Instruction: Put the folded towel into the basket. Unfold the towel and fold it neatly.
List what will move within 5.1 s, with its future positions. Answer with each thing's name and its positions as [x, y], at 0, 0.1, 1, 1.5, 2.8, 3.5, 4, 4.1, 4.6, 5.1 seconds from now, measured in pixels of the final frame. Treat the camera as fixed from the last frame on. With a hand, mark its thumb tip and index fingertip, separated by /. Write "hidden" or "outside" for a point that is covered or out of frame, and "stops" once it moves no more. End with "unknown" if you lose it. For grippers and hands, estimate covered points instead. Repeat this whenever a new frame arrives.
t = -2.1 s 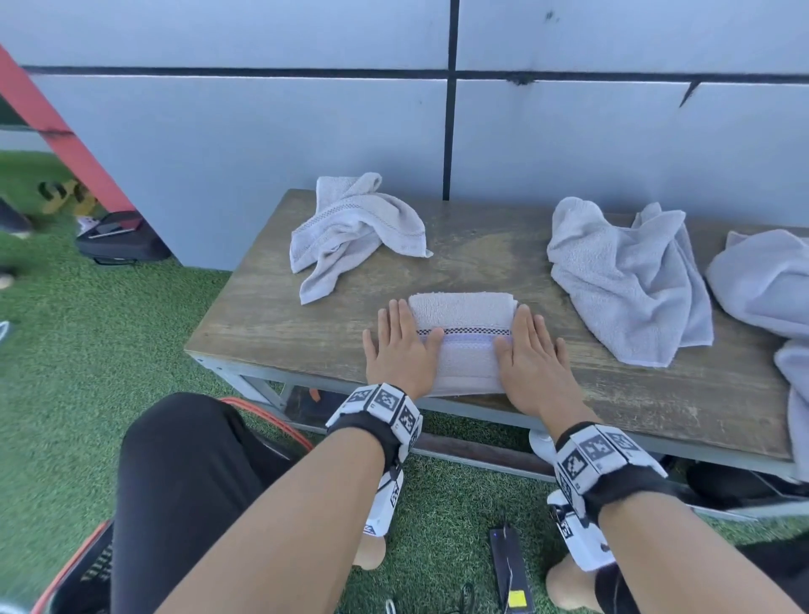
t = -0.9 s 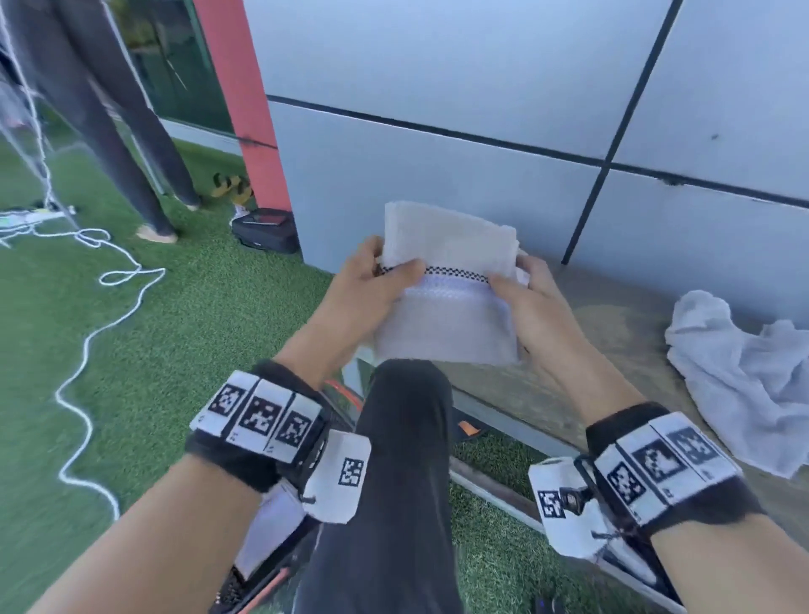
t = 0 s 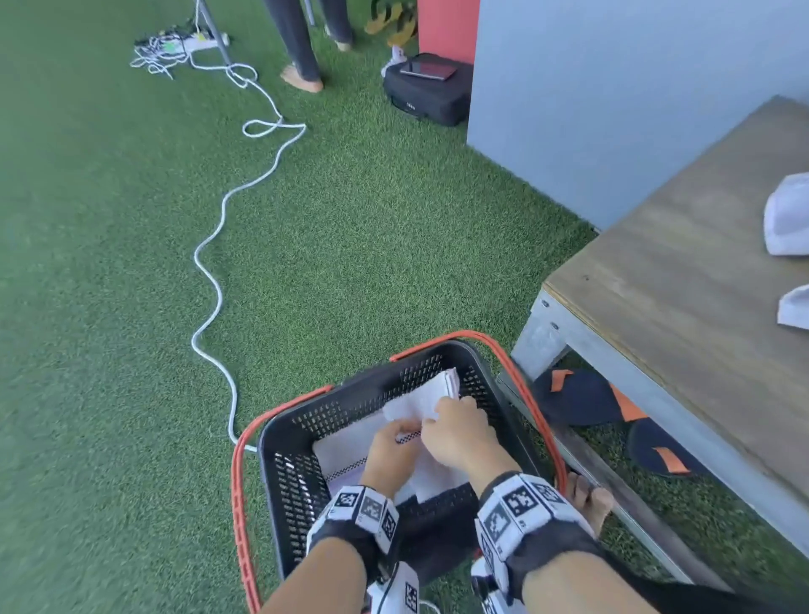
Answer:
light grey towel with checkered stripe: [426, 424] [427, 422] [434, 442] [510, 508] hidden hidden hidden hidden hidden hidden
light grey towel with checkered stripe: [790, 228] [790, 228] [790, 228] [790, 228] outside outside outside outside outside outside
left hand: [418, 441]/[424, 428] [421, 441]/[431, 427] [402, 429]/[405, 424] [614, 270]/[615, 281] outside unknown
right hand: [432, 420]/[439, 417] [435, 418]/[442, 415] [438, 399]/[445, 387] [725, 172]/[687, 200] outside unknown

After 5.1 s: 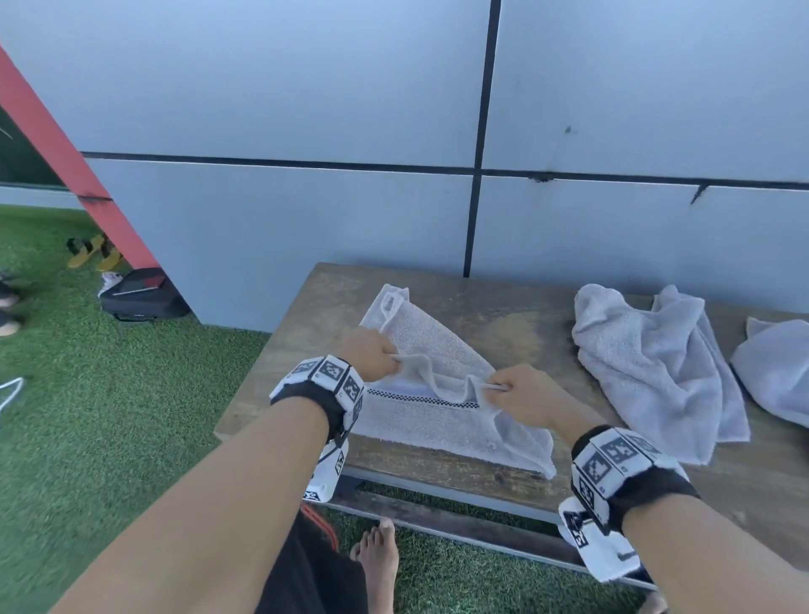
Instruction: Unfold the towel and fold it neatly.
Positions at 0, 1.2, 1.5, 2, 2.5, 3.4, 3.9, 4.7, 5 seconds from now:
light grey towel with checkered stripe: [436, 386] [501, 212] [506, 225] [497, 310] [510, 387] [503, 467] [486, 398] [485, 407] [490, 416]
left hand: [393, 364]/[379, 368] [423, 172]/[432, 179] [426, 180]/[434, 188] [391, 322]/[380, 335] [379, 334]/[350, 363] [391, 362]/[399, 375] [404, 297]/[396, 316] [417, 326]/[404, 327] [408, 336]/[404, 338]
right hand: [495, 392]/[510, 403] [594, 170]/[594, 190] [600, 202]/[596, 216] [593, 346]/[605, 364] [656, 388]/[680, 429] [632, 394]/[628, 410] [570, 308]/[577, 326] [548, 332]/[550, 332] [568, 331]/[558, 335]

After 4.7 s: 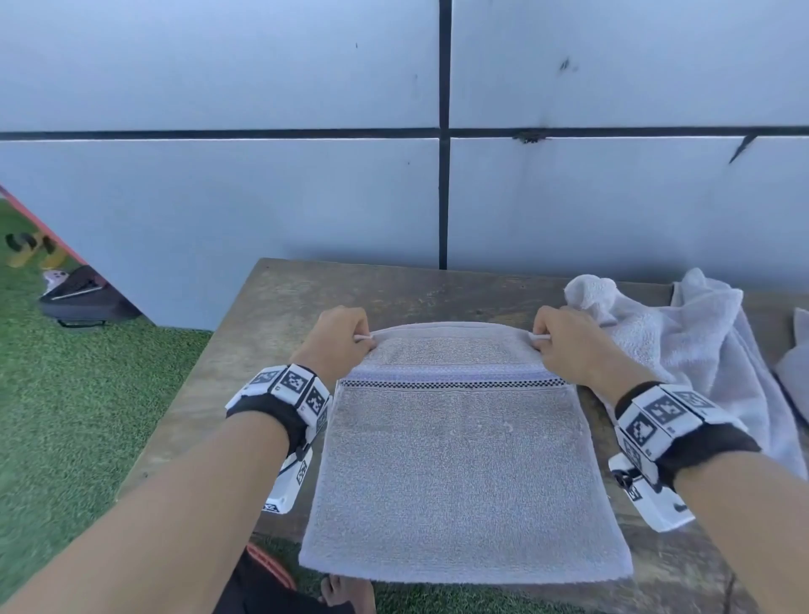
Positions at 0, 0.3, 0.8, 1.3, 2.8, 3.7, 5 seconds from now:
light grey towel with checkered stripe: [461, 449] [466, 464] [482, 474] [489, 306] [459, 502] [462, 486] [461, 469]
left hand: [376, 340]/[358, 345] [363, 357]/[356, 361] [333, 334]/[330, 339] [242, 204]/[246, 193] [317, 524]/[317, 527] [309, 473]/[306, 499] [338, 415]/[339, 407]
right hand: [542, 340]/[543, 341] [567, 342]/[554, 348] [640, 310]/[646, 326] outside/[785, 180] [617, 539]/[627, 562] [633, 504]/[624, 525] [561, 409]/[564, 420]

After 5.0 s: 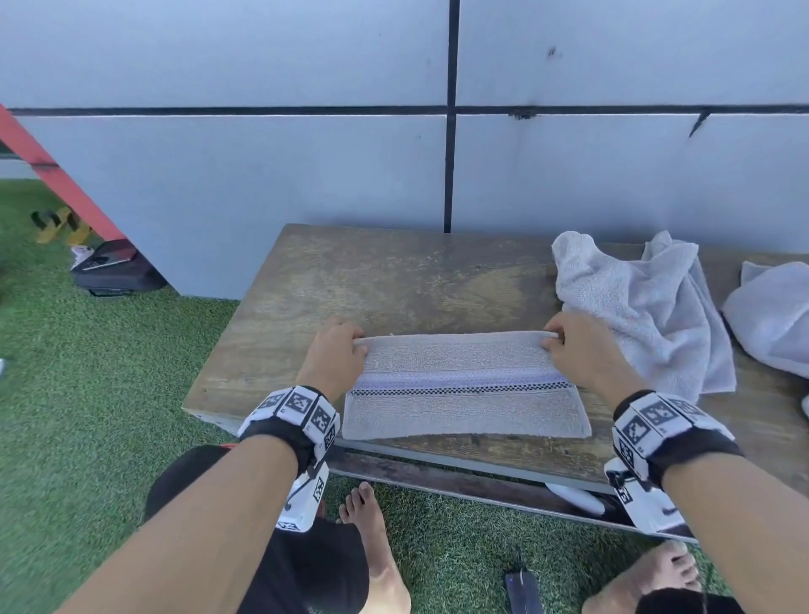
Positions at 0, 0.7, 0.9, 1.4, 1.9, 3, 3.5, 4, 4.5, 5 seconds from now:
light grey towel with checkered stripe: [463, 386] [465, 295] [467, 326] [462, 373] [459, 382] [457, 393] [457, 393] [457, 393] [457, 393] [454, 381]
left hand: [362, 343]/[362, 339] [342, 283]/[339, 279] [343, 356]/[344, 341] [360, 395]/[342, 415] [341, 399]/[326, 409] [446, 381]/[445, 342] [432, 376]/[427, 339] [407, 375]/[394, 337] [404, 375]/[384, 339] [407, 397]/[382, 397]
right hand: [545, 339]/[547, 346] [605, 278]/[595, 276] [591, 349]/[586, 339] [572, 401]/[582, 419] [591, 405]/[609, 429] [455, 382]/[461, 344] [470, 384]/[484, 343] [527, 390]/[549, 353] [551, 398]/[573, 371] [502, 414]/[498, 368]

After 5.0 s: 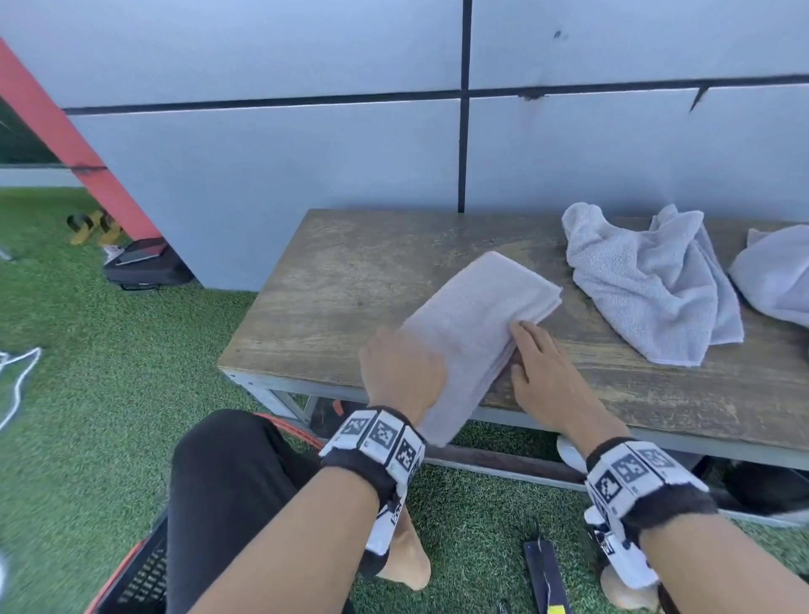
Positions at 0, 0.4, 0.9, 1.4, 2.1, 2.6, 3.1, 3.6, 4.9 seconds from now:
light grey towel with checkered stripe: [471, 335] [478, 349] [482, 341] [475, 355] [478, 336] [479, 334] [476, 325] [476, 325] [466, 326]
left hand: [428, 348]/[404, 352] [384, 406]/[434, 353] [433, 381]/[440, 368] [441, 338]/[433, 366] [435, 297]/[428, 318] [433, 298]/[420, 295] [469, 332]/[461, 299] [465, 319]/[452, 291] [439, 300]/[412, 336]
right hand: [518, 364]/[513, 324] [537, 401]/[500, 352] [516, 407]/[492, 371] [519, 364]/[517, 381] [518, 323]/[528, 349] [521, 324]/[530, 343] [480, 336]/[484, 306] [479, 339]/[483, 307] [468, 300]/[464, 292]

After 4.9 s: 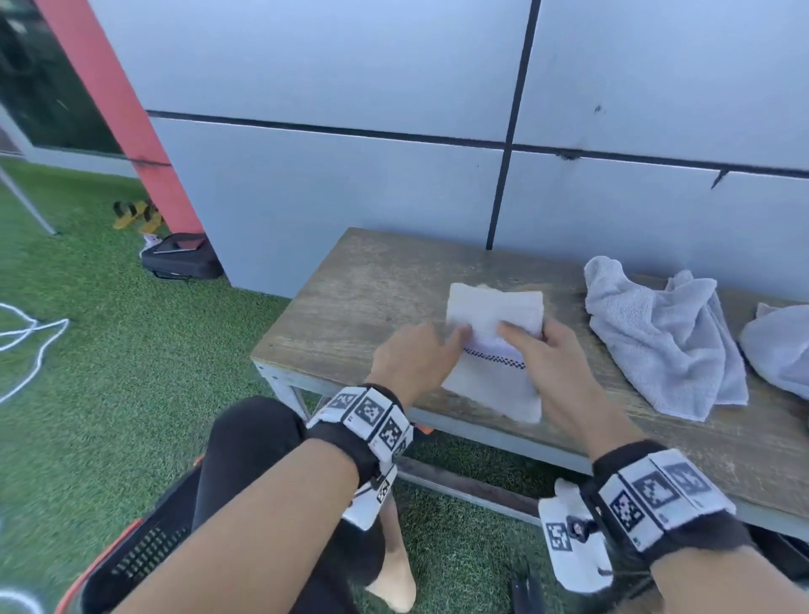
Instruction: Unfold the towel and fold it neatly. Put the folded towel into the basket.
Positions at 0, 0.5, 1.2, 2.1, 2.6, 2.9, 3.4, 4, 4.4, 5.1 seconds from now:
light grey towel with checkered stripe: [494, 348] [164, 329] [198, 571] [193, 573] [208, 580] [208, 580] hidden hidden hidden hidden
light grey terry towel: [666, 334] [666, 334] [666, 334] [666, 334] [666, 334] [666, 334] [666, 334] [680, 322] [673, 320] [636, 353]
left hand: [471, 322]/[439, 352] [103, 302]/[141, 305] [168, 586]/[161, 574] [157, 558]/[145, 553] [158, 364]/[170, 363] [364, 262]/[362, 273] [627, 349]/[617, 352] [653, 372]/[652, 379] [677, 354]/[668, 346] [557, 289]/[569, 298]
right hand: [498, 326]/[495, 318] [166, 265]/[171, 264] [210, 543]/[199, 542] [163, 519]/[170, 514] [163, 306]/[176, 316] [376, 241]/[377, 257] [645, 358]/[648, 360] [674, 384]/[680, 373] [719, 348]/[706, 351] [675, 347]/[688, 318]

